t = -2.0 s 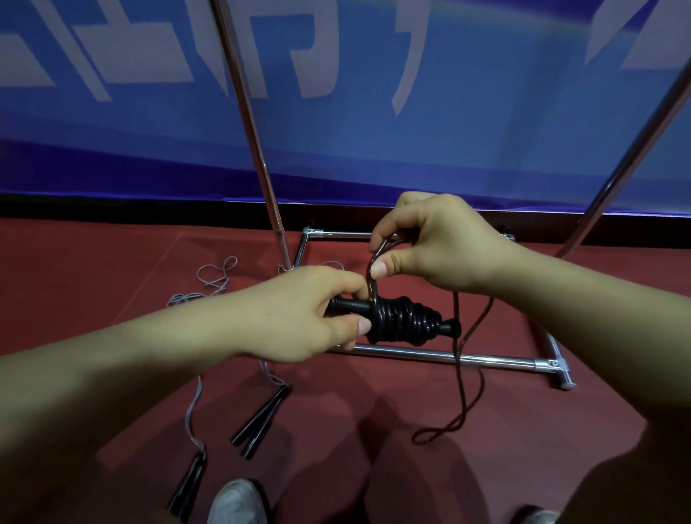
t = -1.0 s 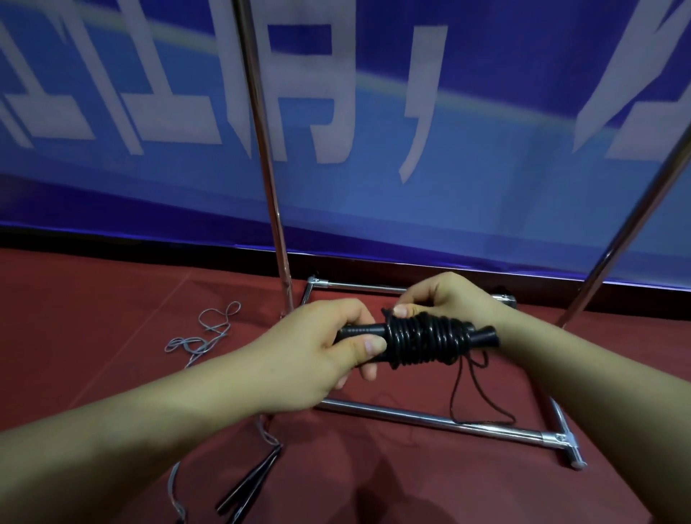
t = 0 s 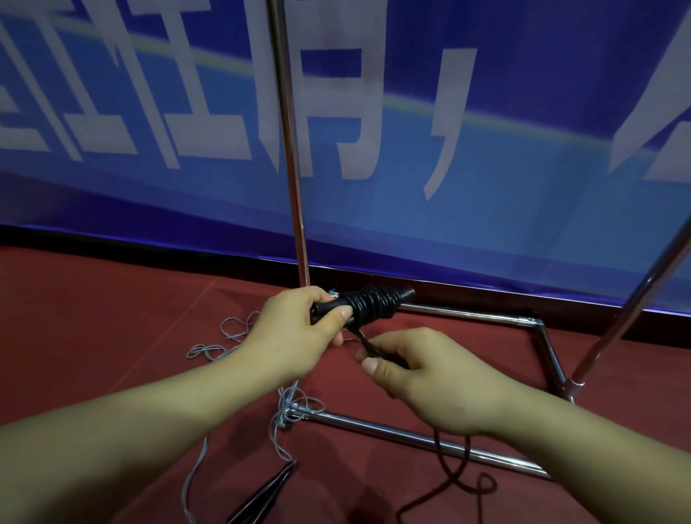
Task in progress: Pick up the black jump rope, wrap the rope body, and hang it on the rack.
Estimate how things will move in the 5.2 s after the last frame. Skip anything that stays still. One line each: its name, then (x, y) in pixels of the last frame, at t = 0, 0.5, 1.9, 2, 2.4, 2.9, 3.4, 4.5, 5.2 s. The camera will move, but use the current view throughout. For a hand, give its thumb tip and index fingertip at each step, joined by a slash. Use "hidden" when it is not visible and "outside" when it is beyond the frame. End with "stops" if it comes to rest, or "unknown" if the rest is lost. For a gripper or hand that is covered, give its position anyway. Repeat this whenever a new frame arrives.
black jump rope: (367, 306) (372, 318) (424, 426) (435, 410) (417, 314) (378, 312) (372, 316) (400, 382) (392, 326)
left hand: (348, 305)/(342, 317) (354, 312)/(343, 323) (400, 395)/(393, 416) (399, 380)/(393, 399) (370, 308)/(374, 330) (352, 298)/(351, 315) (355, 301)/(340, 315) (380, 358)/(373, 366) (372, 289)/(382, 313)
right hand: (360, 357)/(378, 377) (363, 377)/(372, 389) (391, 365)/(400, 360) (396, 346)/(405, 347) (403, 338)/(405, 343) (361, 351)/(373, 383) (356, 355)/(373, 380) (392, 342)/(408, 353) (397, 282)/(400, 307)

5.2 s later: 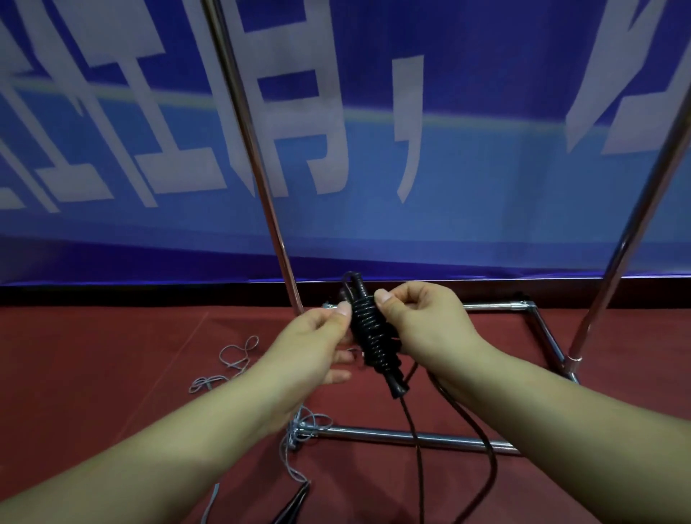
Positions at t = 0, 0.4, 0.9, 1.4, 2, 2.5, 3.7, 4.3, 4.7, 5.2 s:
black jump rope: (374, 333) (353, 345) (341, 342) (341, 342) (343, 330) (334, 337) (341, 339) (332, 341) (343, 338) (349, 331)
left hand: (349, 300)/(363, 321) (351, 285)/(362, 293) (331, 273)/(370, 302) (340, 276)/(376, 327) (358, 317)/(355, 301) (342, 320)/(358, 320) (344, 315)/(363, 329) (349, 323)/(360, 325) (345, 320)/(360, 325) (350, 292)/(373, 293)
right hand: (372, 289)/(379, 313) (355, 297)/(365, 324) (350, 309)/(366, 335) (364, 320)/(368, 348) (374, 318)/(375, 341) (373, 321)/(387, 334) (366, 318)/(385, 351) (369, 325)/(374, 353) (374, 328)/(379, 342) (362, 328)/(389, 350)

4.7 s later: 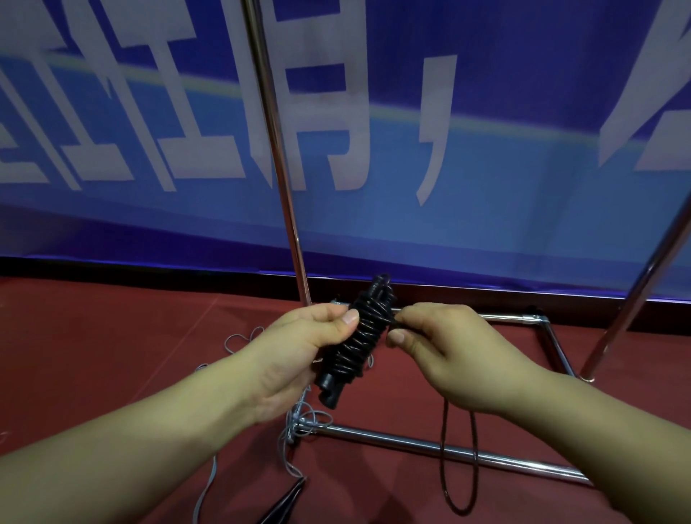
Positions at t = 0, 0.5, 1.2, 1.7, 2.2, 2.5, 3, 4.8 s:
black jump rope: (357, 339) (364, 333) (336, 333) (333, 330) (351, 335) (347, 347) (354, 352) (349, 353)
left hand: (361, 321)/(376, 328) (368, 293)/(391, 296) (340, 276)/(361, 310) (336, 274)/(353, 308) (357, 285)/(368, 319) (357, 286)/(373, 333) (395, 342)/(399, 332) (407, 364)/(389, 346)
right hand: (390, 332)/(394, 346) (378, 330)/(405, 356) (397, 306)/(396, 340) (395, 308)/(402, 334) (386, 330)/(387, 358) (393, 321)/(404, 356) (396, 321)/(398, 352) (397, 319)/(422, 361)

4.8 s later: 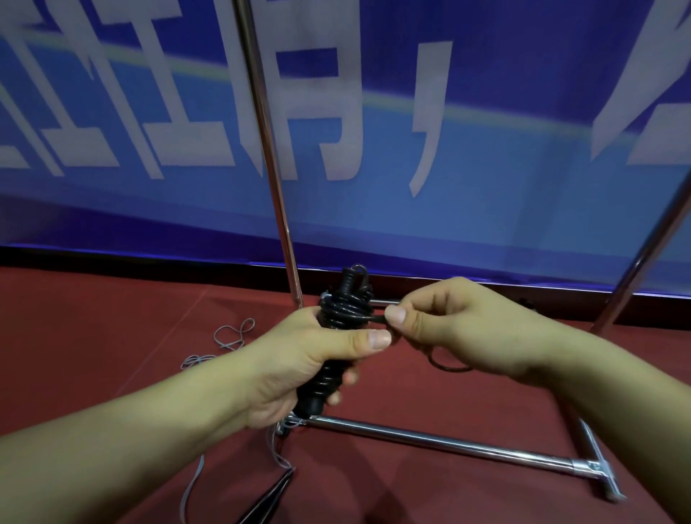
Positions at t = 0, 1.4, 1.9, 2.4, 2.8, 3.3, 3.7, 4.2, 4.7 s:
black jump rope: (335, 344) (344, 338) (340, 340) (332, 355) (331, 360) (322, 364) (319, 365) (318, 364) (316, 355)
left hand: (393, 355)/(377, 337) (344, 291)/(365, 310) (345, 283)/(369, 330) (342, 277)/(369, 342) (378, 304)/(385, 340) (376, 320)/(367, 348) (367, 313)/(371, 351) (354, 285)/(367, 341) (349, 287)/(372, 327)
right hand: (384, 308)/(409, 351) (377, 307)/(386, 342) (352, 327)/(358, 359) (367, 343)/(395, 359) (375, 338)/(389, 347) (377, 342)/(394, 345) (378, 345)/(374, 333) (369, 347)/(376, 362) (372, 317)/(393, 348)

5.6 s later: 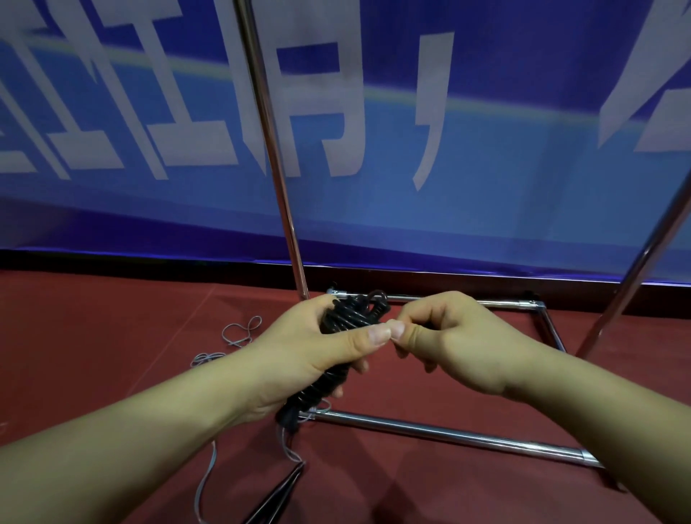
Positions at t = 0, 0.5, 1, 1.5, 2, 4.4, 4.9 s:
black jump rope: (334, 357) (350, 336) (348, 325) (339, 343) (355, 347) (357, 363) (361, 333)
left hand: (395, 337)/(380, 332) (361, 271)/(377, 305) (346, 262)/(370, 309) (354, 269)/(378, 300) (364, 285)/(398, 297) (403, 304)/(404, 326) (409, 339)/(395, 318)
right hand: (382, 325)/(398, 353) (378, 288)/(377, 320) (368, 287)/(360, 313) (366, 308)/(386, 340) (396, 258)/(374, 267) (387, 269)/(401, 304) (376, 286)/(393, 327)

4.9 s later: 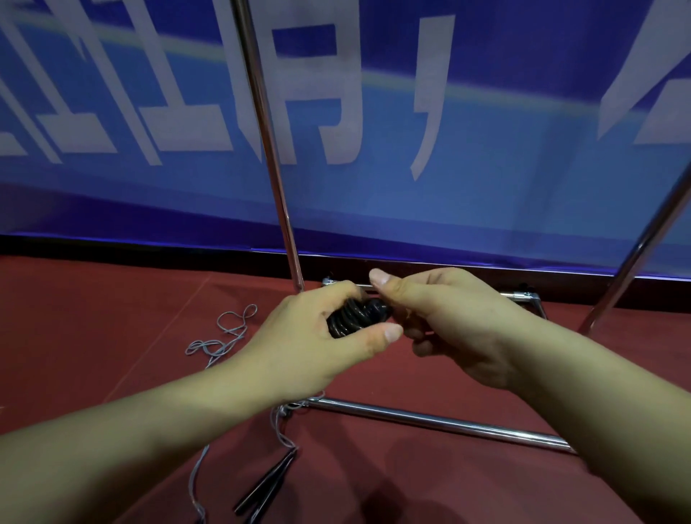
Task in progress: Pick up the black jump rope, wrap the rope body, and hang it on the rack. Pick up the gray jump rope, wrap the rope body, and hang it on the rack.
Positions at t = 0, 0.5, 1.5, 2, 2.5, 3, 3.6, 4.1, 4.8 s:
black jump rope: (352, 322) (357, 291) outside outside outside outside outside outside hidden
left hand: (398, 327)/(386, 307) (400, 289)/(379, 290) outside unknown
right hand: (367, 274)/(383, 316) (393, 251)/(395, 267) outside unknown

